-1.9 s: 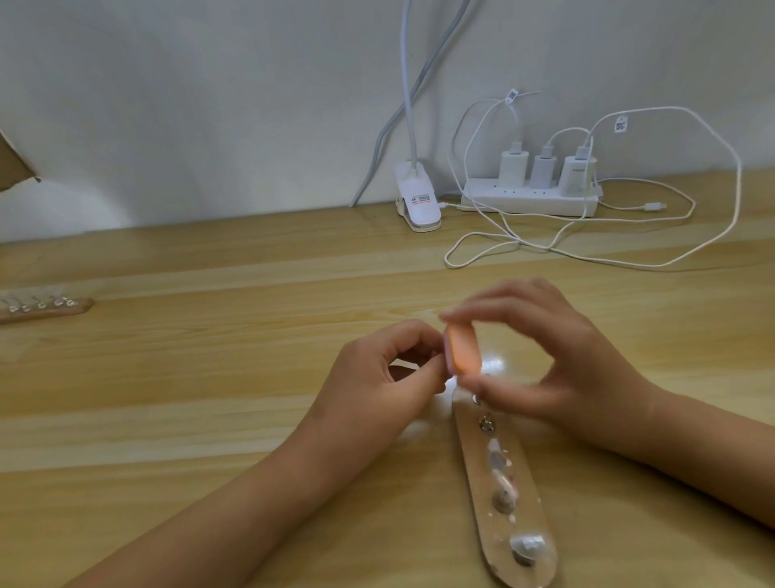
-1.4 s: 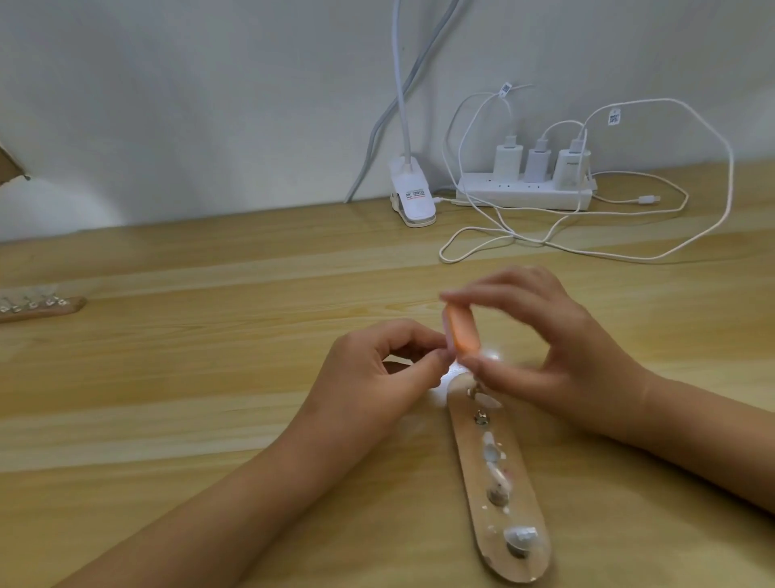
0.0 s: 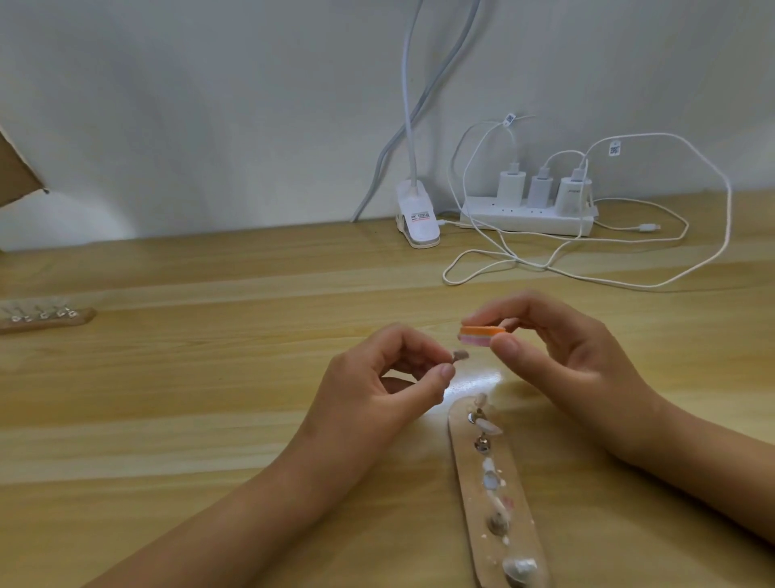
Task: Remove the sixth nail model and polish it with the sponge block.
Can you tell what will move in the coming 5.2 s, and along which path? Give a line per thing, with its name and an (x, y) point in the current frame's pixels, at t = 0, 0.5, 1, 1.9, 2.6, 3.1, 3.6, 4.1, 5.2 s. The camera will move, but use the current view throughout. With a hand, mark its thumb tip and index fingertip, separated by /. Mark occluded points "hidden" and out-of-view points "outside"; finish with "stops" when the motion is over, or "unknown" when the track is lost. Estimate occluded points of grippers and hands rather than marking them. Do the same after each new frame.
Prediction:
orange and pink sponge block: (480, 335) (468, 341) (472, 337) (467, 342) (476, 342) (494, 307) (471, 331) (467, 339) (472, 353)
small nail model on metal holder: (458, 356) (455, 360) (453, 356) (457, 356) (448, 349) (439, 348) (452, 353) (456, 356) hidden
left hand: (453, 374)/(454, 364) (451, 375)/(448, 374) (451, 369)/(443, 370) (456, 369)/(444, 370) (452, 365)/(436, 365) (451, 360)/(448, 349) (456, 370)/(450, 363) stops
right hand: (493, 344)/(469, 329) (477, 344)/(455, 341) (474, 340)/(454, 336) (472, 346)/(457, 338) (477, 339)/(461, 331) (498, 318)/(468, 289) (485, 332)/(470, 329) (469, 346)/(467, 339) (470, 356)/(461, 332)

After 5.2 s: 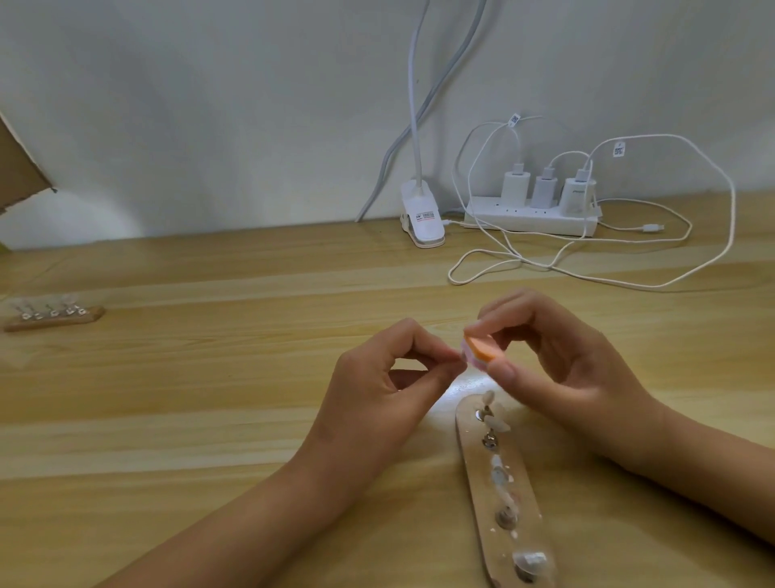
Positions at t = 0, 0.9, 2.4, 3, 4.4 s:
orange and pink sponge block: (481, 352) (477, 349) (505, 298) (501, 296) (479, 341)
oval wooden nail stand base: (505, 497) (505, 497) (505, 497) (491, 423) (489, 425)
small nail model on metal holder: hidden hidden (503, 471) (485, 404) (485, 404)
small nail model on metal holder: (506, 510) (506, 510) (506, 510) (487, 421) hidden
left hand: (463, 361)/(464, 360) (470, 365)/(468, 362) (493, 466)/(494, 453) (498, 442)/(489, 425) (465, 372)/(469, 370)
right hand: (479, 354)/(470, 331) (478, 358)/(468, 337) (517, 297)/(484, 295) (506, 303)/(486, 286) (471, 368)/(462, 329)

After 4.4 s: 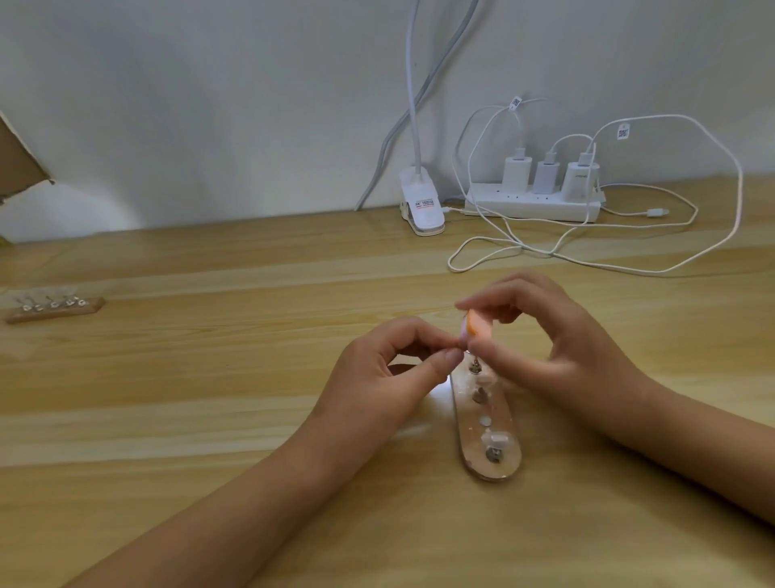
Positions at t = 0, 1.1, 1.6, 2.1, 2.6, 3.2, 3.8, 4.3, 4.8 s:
orange and pink sponge block: (476, 326) (478, 343) (476, 330) (484, 339) (498, 309) (480, 331) (482, 335) (479, 323) (481, 324)
small nail model on metal holder: hidden hidden hidden hidden (466, 334) (475, 346) (473, 344) (470, 343) (456, 332)
left hand: (462, 357)/(466, 355) (459, 353)/(463, 358) (460, 356)/(464, 358) (459, 352)/(465, 351) (468, 352)/(472, 343) (468, 364)/(467, 354) (471, 358)/(466, 349) (463, 352)/(463, 348) (454, 344)/(447, 345)
right hand: (468, 353)/(459, 314) (475, 355)/(453, 309) (475, 352)/(457, 307) (477, 344)/(458, 308) (501, 321)/(493, 284) (488, 329)/(472, 328) (487, 332)/(478, 321) (486, 332)/(480, 321) (480, 330)/(480, 311)

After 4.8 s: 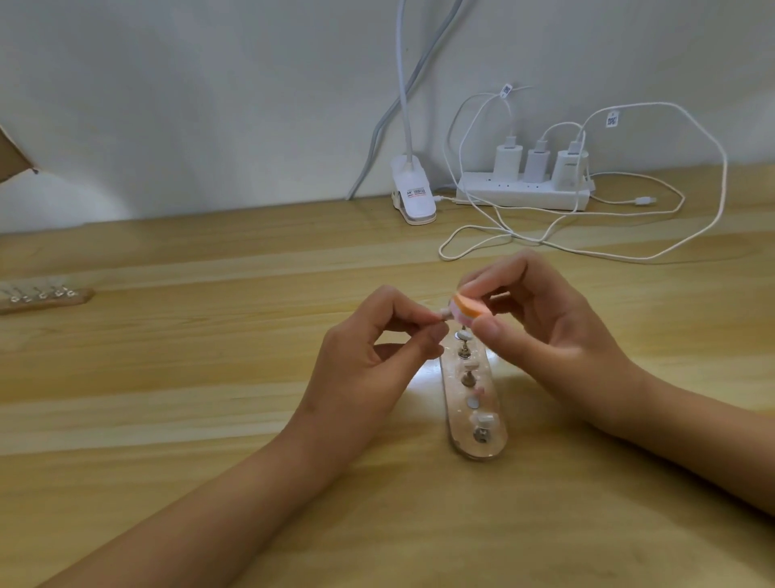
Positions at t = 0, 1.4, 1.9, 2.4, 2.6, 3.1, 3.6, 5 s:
orange and pink sponge block: (469, 308) (461, 314) (481, 296) (464, 298) (463, 303) (454, 311) (463, 304) (497, 264)
small nail model on metal holder: (444, 315) hidden (452, 319) (459, 309) (460, 311) (458, 314) (455, 317) (467, 367)
left hand: (443, 328)/(436, 329) (455, 340)/(451, 337) (456, 340)/(447, 334) (463, 337)/(442, 328) (457, 344)/(438, 338) (464, 348)/(441, 342) (460, 339)/(443, 336) (468, 379)/(464, 377)
right hand: (468, 313)/(468, 295) (461, 322)/(457, 304) (506, 272)/(491, 286) (483, 291)/(476, 285) (473, 302)/(466, 288) (464, 314)/(459, 300) (470, 317)/(474, 303) (497, 277)/(499, 259)

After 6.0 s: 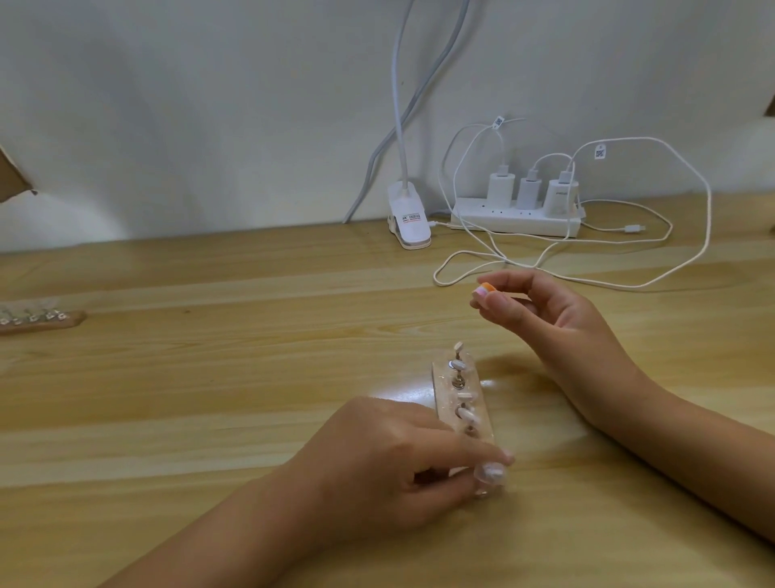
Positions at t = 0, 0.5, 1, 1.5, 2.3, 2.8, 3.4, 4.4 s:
orange and pink sponge block: (484, 291) (454, 345) (442, 372) (437, 362) (448, 362) (459, 326) (447, 346) (449, 342)
wide nail model on metal holder: (489, 475) (433, 352) hidden hidden hidden (437, 347) (449, 364) hidden
left hand: (488, 461)/(508, 450) (437, 367)/(453, 359) (435, 374)/(454, 372) (434, 367)/(453, 364) (437, 367)/(454, 353) (435, 360)/(427, 355) (445, 371)/(431, 370) (445, 366)/(430, 363)
right hand: (487, 301)/(477, 282) (457, 363)/(444, 319) (440, 381)/(433, 336) (440, 380)/(448, 350) (450, 373)/(462, 344) (474, 321)/(466, 318) (459, 351)/(447, 332) (462, 352)/(449, 339)

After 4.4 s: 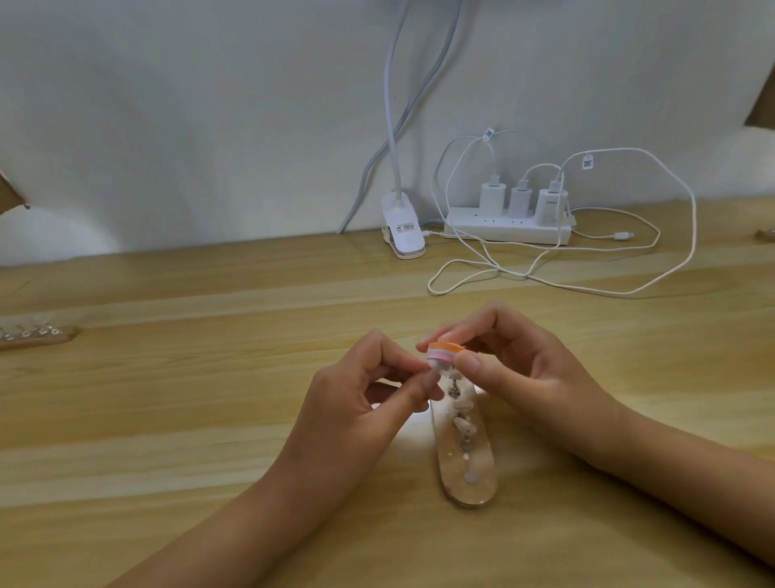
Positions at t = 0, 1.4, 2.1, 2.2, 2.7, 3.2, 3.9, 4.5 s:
orange and pink sponge block: (443, 353) (437, 336) (441, 359) (435, 378) (438, 355) (432, 380) (478, 294) (445, 353)
left hand: (440, 376)/(425, 374) (434, 374)/(433, 373) (436, 376)/(431, 381) (432, 374)/(432, 382) (431, 383)/(430, 386) (433, 383)/(435, 388) (426, 372)/(418, 374) (437, 375)/(435, 377)
right hand: (456, 362)/(443, 350) (444, 350)/(425, 305) (438, 391)/(435, 346) (432, 398)/(431, 354) (436, 393)/(433, 355) (435, 396)/(431, 361) (464, 320)/(474, 257) (440, 378)/(432, 313)

